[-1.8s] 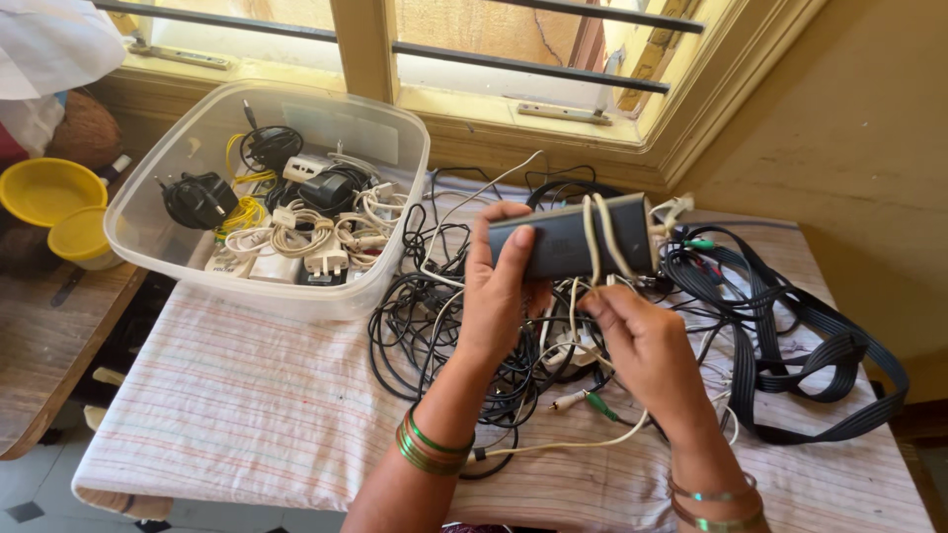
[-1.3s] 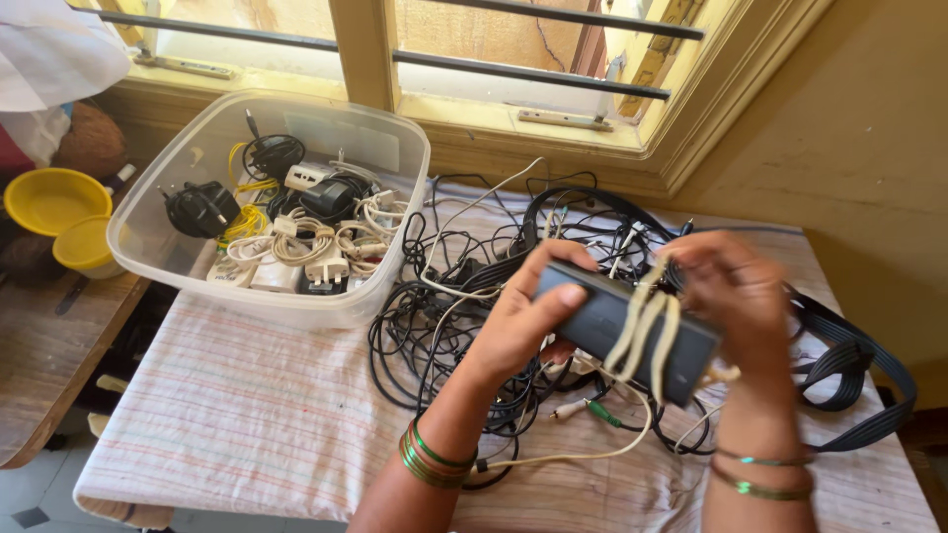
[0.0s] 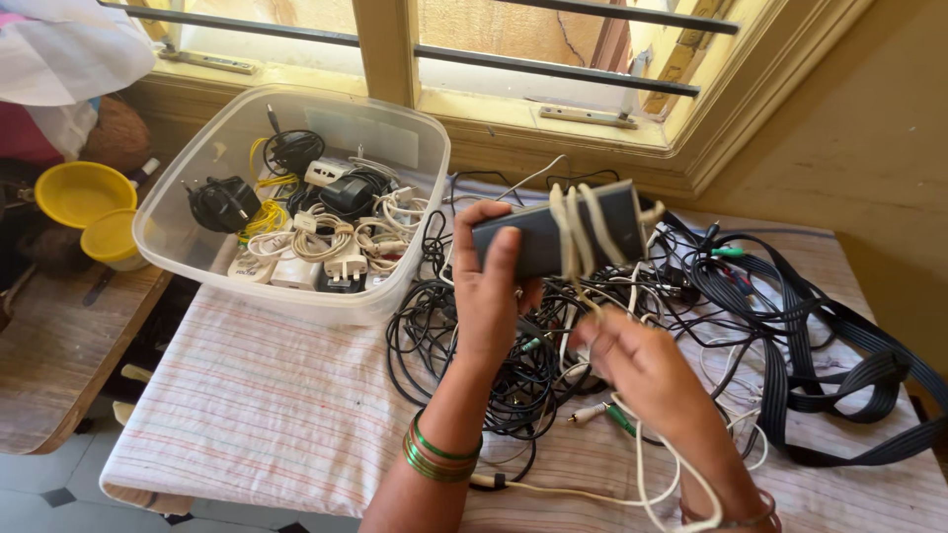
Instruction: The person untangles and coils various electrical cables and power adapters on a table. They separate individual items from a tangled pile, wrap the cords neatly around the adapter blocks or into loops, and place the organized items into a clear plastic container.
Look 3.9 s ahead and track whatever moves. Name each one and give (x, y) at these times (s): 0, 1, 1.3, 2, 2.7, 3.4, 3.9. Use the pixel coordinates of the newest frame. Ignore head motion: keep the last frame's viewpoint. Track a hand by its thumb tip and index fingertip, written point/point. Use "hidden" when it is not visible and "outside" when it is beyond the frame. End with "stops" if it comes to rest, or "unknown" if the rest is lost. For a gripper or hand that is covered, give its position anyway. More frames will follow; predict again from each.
black power adapter with cream cord: (560, 235) (628, 352) (585, 253) (471, 204) (605, 297) (457, 196) (504, 203)
left hand: (510, 233)/(505, 212) (574, 287)/(595, 277) (504, 242)/(527, 232) (425, 227)/(443, 199) (575, 281)/(563, 239) (410, 218)/(431, 187) (459, 220)/(467, 198)
right hand: (589, 327)/(575, 345) (689, 345)/(670, 349) (566, 373)/(559, 357) (685, 382)/(662, 381) (655, 281)/(652, 262) (641, 236)/(639, 231) (707, 274)/(716, 249)

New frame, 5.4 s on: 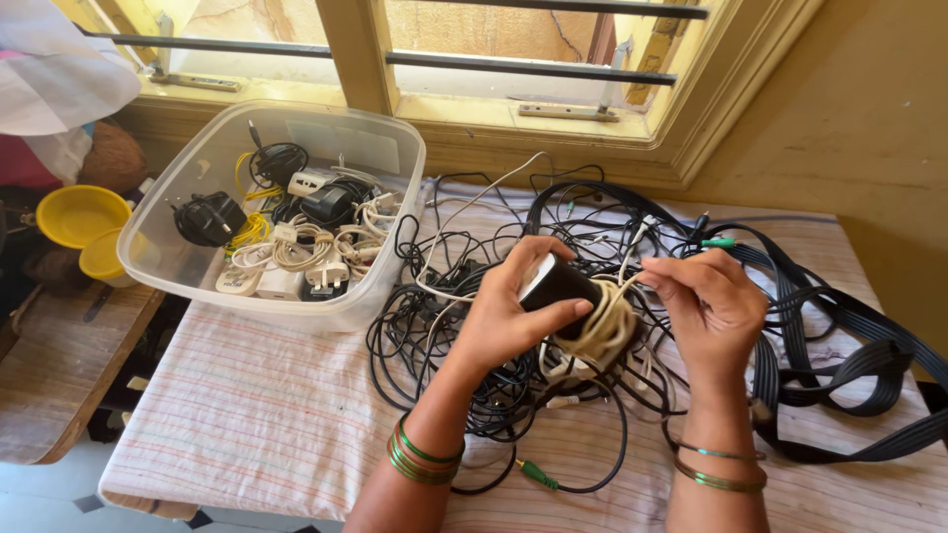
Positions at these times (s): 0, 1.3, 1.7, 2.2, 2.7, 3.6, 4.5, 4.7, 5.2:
black power adapter with cream cord: (581, 309) (550, 260) (542, 254) (509, 245) (517, 248) (513, 251) (491, 245) (536, 265) (539, 260)
left hand: (581, 309)/(565, 257) (555, 273)/(538, 205) (573, 282)/(550, 222) (517, 248)/(531, 221) (531, 261)/(518, 210) (504, 250)/(534, 222) (489, 236)/(515, 222) (561, 269)/(563, 251) (548, 259)/(567, 240)
right hand: (637, 273)/(649, 262) (626, 281)/(624, 272) (633, 269)/(628, 248) (594, 270)/(591, 248) (615, 282)/(610, 275) (581, 288)/(584, 276) (674, 255)/(685, 252) (663, 270)/(671, 259) (611, 277)/(608, 254)

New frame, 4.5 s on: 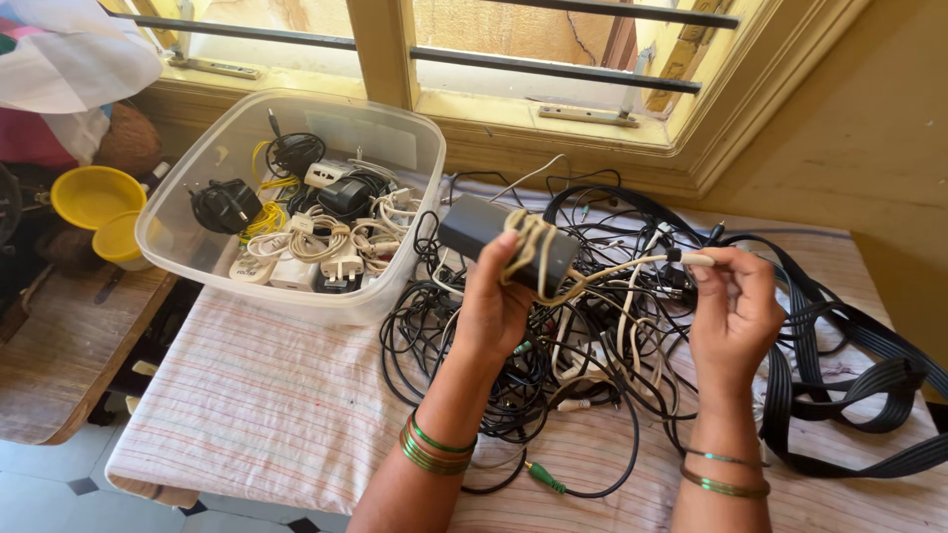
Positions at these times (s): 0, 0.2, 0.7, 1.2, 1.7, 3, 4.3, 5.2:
black power adapter with cream cord: (508, 244) (552, 266) (556, 261) (552, 260) (556, 263) (570, 267) (583, 275) (569, 267)
left hand: (508, 235)/(532, 223) (577, 272)/(579, 254) (566, 261)/(584, 243) (574, 271)/(555, 230) (570, 268)/(558, 227) (583, 287)/(551, 214) (598, 299)/(579, 227) (576, 273)/(581, 235)
right hand: (692, 262)/(703, 260) (682, 277)/(690, 266) (626, 281)/(624, 258) (636, 281)/(630, 260) (645, 280)/(647, 249) (614, 284)/(614, 260) (629, 301)/(635, 292) (621, 294)/(625, 284)

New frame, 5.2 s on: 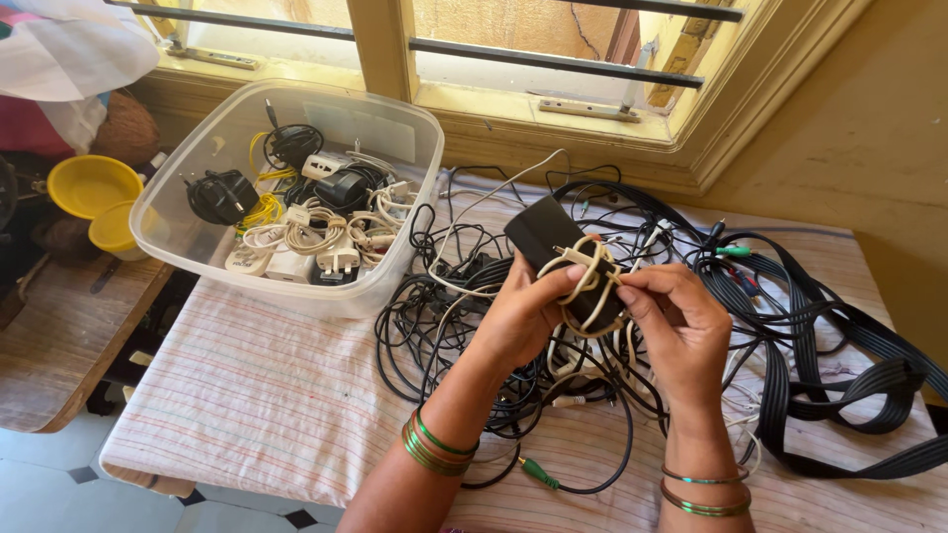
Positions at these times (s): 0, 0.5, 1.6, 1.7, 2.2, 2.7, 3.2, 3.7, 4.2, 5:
black power adapter with cream cord: (567, 264) (566, 259) (647, 250) (643, 246) (390, 189) (298, 234) (240, 247) (250, 255) stops
black cable with green plug: (539, 472) (539, 472) (539, 472) (539, 472) (539, 472) (515, 398) (520, 405) (492, 419) (476, 433) (477, 434)
left hand: (575, 269)/(580, 231) (587, 279)/(579, 224) (571, 263)/(568, 215) (556, 258)/(546, 217) (538, 260)/(527, 224) (545, 273)/(538, 257) (535, 261)/(538, 249) (541, 262)/(540, 252) (541, 261)/(546, 254) (524, 241)/(534, 227)
right hand: (621, 292)/(625, 281) (617, 291)/(623, 277) (605, 287)/(670, 230) (597, 282)/(659, 228) (380, 253)/(371, 160) (308, 262)/(268, 213) (254, 277)/(193, 213) (531, 211)/(531, 143) (687, 258)/(685, 247) (612, 283)/(615, 272)

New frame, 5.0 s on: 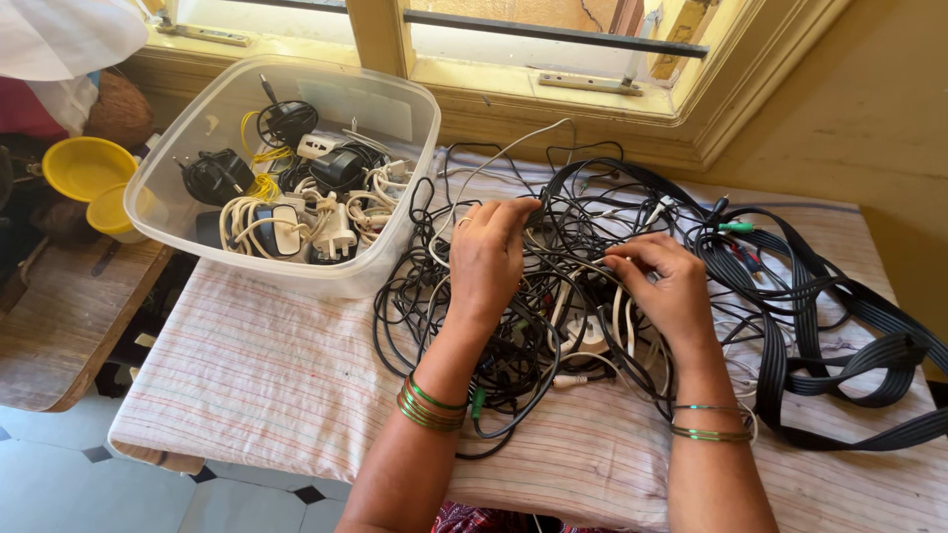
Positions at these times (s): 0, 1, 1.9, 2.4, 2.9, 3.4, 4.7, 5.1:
left hand: (522, 217)/(532, 203) (535, 236)/(541, 226) (543, 235)/(546, 231) (544, 237)/(547, 232) (546, 243)/(550, 238) (547, 243)/(551, 238) (565, 276)/(561, 262) (566, 264)/(562, 251)
right hand: (610, 260)/(613, 249) (741, 239)/(749, 226) (672, 237)/(681, 222) (669, 237)/(674, 222) (661, 237)/(666, 219) (641, 243)/(650, 226) (611, 275)/(610, 271) (612, 266)/(609, 261)

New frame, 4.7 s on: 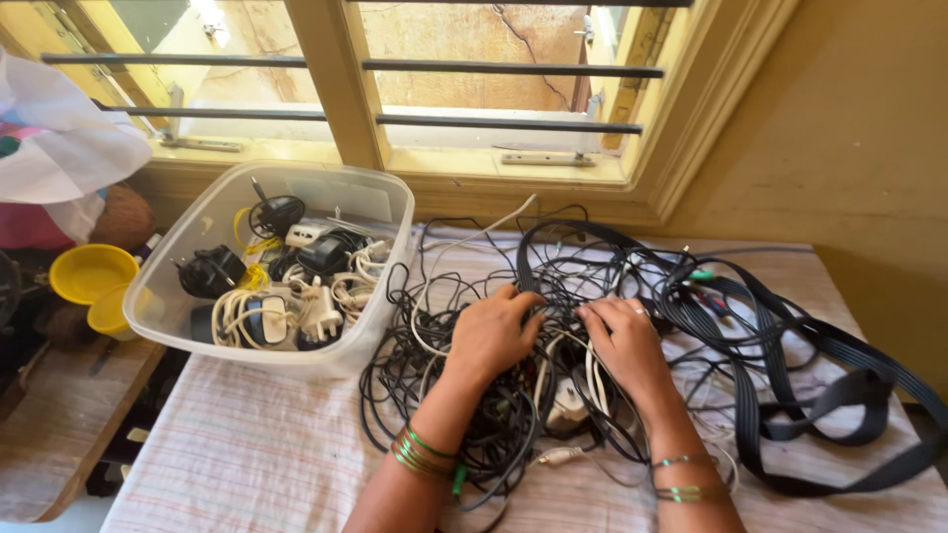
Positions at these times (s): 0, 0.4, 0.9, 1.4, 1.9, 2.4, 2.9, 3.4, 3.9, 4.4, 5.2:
wide flat black ribbon cable: (767, 323) (767, 323) (767, 323) (767, 323) (767, 323) (767, 323) (767, 323) (767, 323) (748, 312) (759, 313) (694, 305)
thin white cable: (440, 255) (440, 255) (440, 255) (440, 255) (440, 255) (440, 255) (440, 255) (440, 255) (440, 255) (440, 255) (550, 180)
left hand: (542, 319)/(538, 306) (543, 307)/(539, 296) (495, 368)/(506, 342) (503, 358)/(513, 335) (524, 300)/(527, 284) (537, 312)/(540, 295) (517, 339)/(523, 320) (529, 289)/(522, 287) (561, 308)/(558, 273) (509, 293)/(509, 282) (533, 298)/(559, 260)
right hand: (586, 316)/(586, 312) (586, 307)/(584, 303) (588, 306)/(585, 303) (590, 307)/(588, 304) (588, 304)/(588, 302) (590, 301)/(590, 300) (595, 301)/(592, 297) (598, 294)/(596, 281) (622, 291)/(624, 272) (647, 268)/(615, 209) (636, 92)/(622, 98)

